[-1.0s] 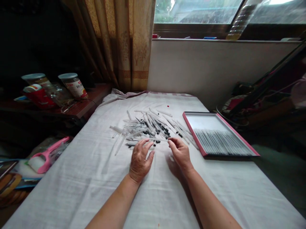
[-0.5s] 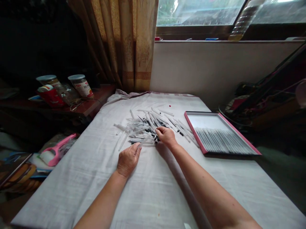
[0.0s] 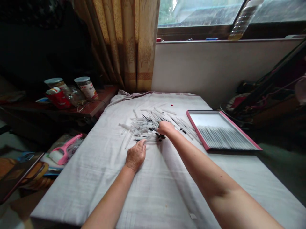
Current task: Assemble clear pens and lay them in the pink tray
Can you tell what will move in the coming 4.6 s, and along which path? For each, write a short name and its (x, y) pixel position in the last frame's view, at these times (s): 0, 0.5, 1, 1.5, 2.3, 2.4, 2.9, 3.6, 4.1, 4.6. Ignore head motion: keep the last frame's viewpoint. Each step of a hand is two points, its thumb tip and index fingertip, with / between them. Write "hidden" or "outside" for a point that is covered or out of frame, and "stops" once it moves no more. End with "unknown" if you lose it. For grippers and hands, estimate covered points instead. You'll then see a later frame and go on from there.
clear pen barrel: (143, 143) (153, 146) (156, 146) (144, 136) (152, 136) (154, 137) (162, 137) (162, 137) (163, 138) (163, 140)
small black end plug: hidden hidden hidden hidden (165, 132) (170, 131) (175, 131) (169, 133) (169, 135) (170, 138)
left hand: (144, 146)/(146, 141) (152, 149)/(152, 146) (154, 149)/(155, 145) (144, 140)/(146, 134) (152, 140)/(155, 135) (153, 140)/(156, 136) (160, 140)/(163, 134) (159, 141)/(163, 136) (159, 142)/(163, 137) (159, 144)/(164, 139)
right hand: (158, 130)/(158, 131) (167, 136)/(169, 137) (164, 141)/(163, 141) (171, 137)/(167, 135) (164, 132)/(164, 133) (169, 131)/(168, 132) (176, 129)/(175, 130) (170, 133)/(169, 132) (169, 136)/(168, 135) (169, 136)/(173, 145)

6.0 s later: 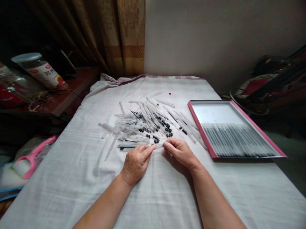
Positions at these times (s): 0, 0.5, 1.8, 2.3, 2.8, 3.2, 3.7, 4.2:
clear pen barrel: (156, 147) (157, 146) (158, 144) (164, 155) (179, 148) (179, 149) (176, 158) (171, 161)
left hand: (150, 153)/(156, 146) (150, 153)/(156, 145) (151, 151)/(151, 148) (153, 155)/(154, 152) (146, 141)/(146, 138) (146, 139)/(146, 138) (154, 157)/(154, 152) (155, 159)/(154, 155)
right hand: (163, 144)/(166, 151) (164, 144)/(164, 148) (174, 137)/(172, 139) (168, 160)/(166, 159) (181, 154)/(177, 149) (182, 156)/(178, 149) (180, 163)/(174, 158) (177, 165)/(172, 163)

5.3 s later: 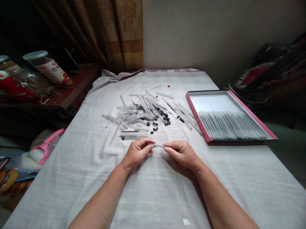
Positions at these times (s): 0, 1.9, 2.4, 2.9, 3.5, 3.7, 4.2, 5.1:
black ink refill: hidden hidden (171, 108) (171, 115) (168, 142) (170, 142) (185, 135) (182, 136)
left hand: (155, 146)/(155, 144) (153, 143)/(154, 139) (153, 143)/(155, 140) (153, 144)/(156, 141) (156, 145)/(157, 144) (160, 147)/(159, 149) (158, 138)/(158, 141) (141, 120)/(141, 119)

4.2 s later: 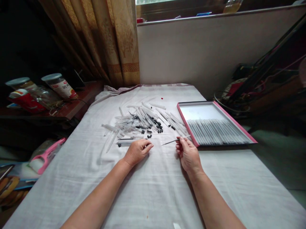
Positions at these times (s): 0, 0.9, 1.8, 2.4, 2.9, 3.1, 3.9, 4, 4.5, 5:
black ink refill: (174, 141) (172, 141) (164, 145) hidden hidden hidden hidden hidden hidden hidden
clear pen barrel: hidden hidden (153, 146) (137, 139) (141, 141) (144, 144) (153, 150) (152, 150) (154, 151) (154, 152)
small black end plug: hidden hidden hidden hidden (174, 126) (166, 135) (163, 145) (162, 146) (163, 148) (163, 150)
left hand: (151, 144)/(151, 147) (137, 128)/(136, 127) (150, 148)/(152, 145) (137, 143)/(138, 140) (141, 145)/(142, 141) (144, 147)/(145, 144) (149, 153)/(152, 149) (149, 153)/(152, 149) (150, 155)/(153, 151) (151, 155)/(154, 152)
right hand: (179, 137)/(177, 138) (177, 138)/(180, 139) (163, 148)/(162, 141) (175, 129)/(175, 128) (173, 128)/(174, 127) (166, 135)/(166, 136) (163, 145)/(163, 144) (162, 146)/(162, 145) (164, 149)/(162, 148) (165, 149)/(163, 154)

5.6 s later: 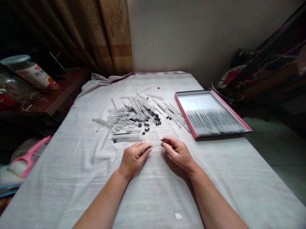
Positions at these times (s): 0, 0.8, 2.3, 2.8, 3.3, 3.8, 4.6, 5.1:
clear pen barrel: (153, 146) (153, 145) (152, 146) (154, 148) (153, 149) (154, 149) (158, 147) (160, 145)
left hand: (150, 150)/(152, 146) (149, 150)/(152, 146) (150, 150)/(152, 146) (152, 151)/(153, 148) (152, 153)/(153, 149) (149, 150)/(150, 147) (128, 130)/(129, 129) (141, 145)/(142, 140)
right hand: (164, 144)/(160, 142) (163, 145)/(161, 144) (163, 145)/(161, 144) (159, 149)/(157, 147) (154, 153)/(153, 151) (157, 151)/(155, 151) (159, 149)/(156, 147) (161, 147)/(159, 148)

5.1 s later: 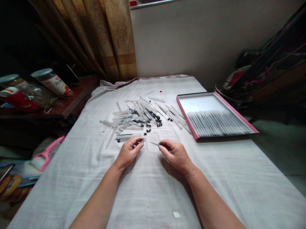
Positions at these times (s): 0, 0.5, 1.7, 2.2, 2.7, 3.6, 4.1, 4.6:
clear pen barrel: (159, 145) (157, 147) (155, 150) (202, 123) (214, 122) (230, 122) hidden hidden
clear pen cap: (142, 142) (144, 145) (147, 148) hidden hidden hidden hidden hidden
left hand: (142, 144)/(144, 140) (144, 148)/(146, 145) (151, 150)/(149, 148) (149, 145)/(148, 139) (149, 144)/(148, 140) (147, 144)/(147, 140) (140, 142)/(142, 138) (138, 140)/(142, 138)
right hand: (160, 147)/(158, 148) (160, 149)/(157, 150) (157, 151)/(154, 151) (199, 125)/(197, 122) unknown

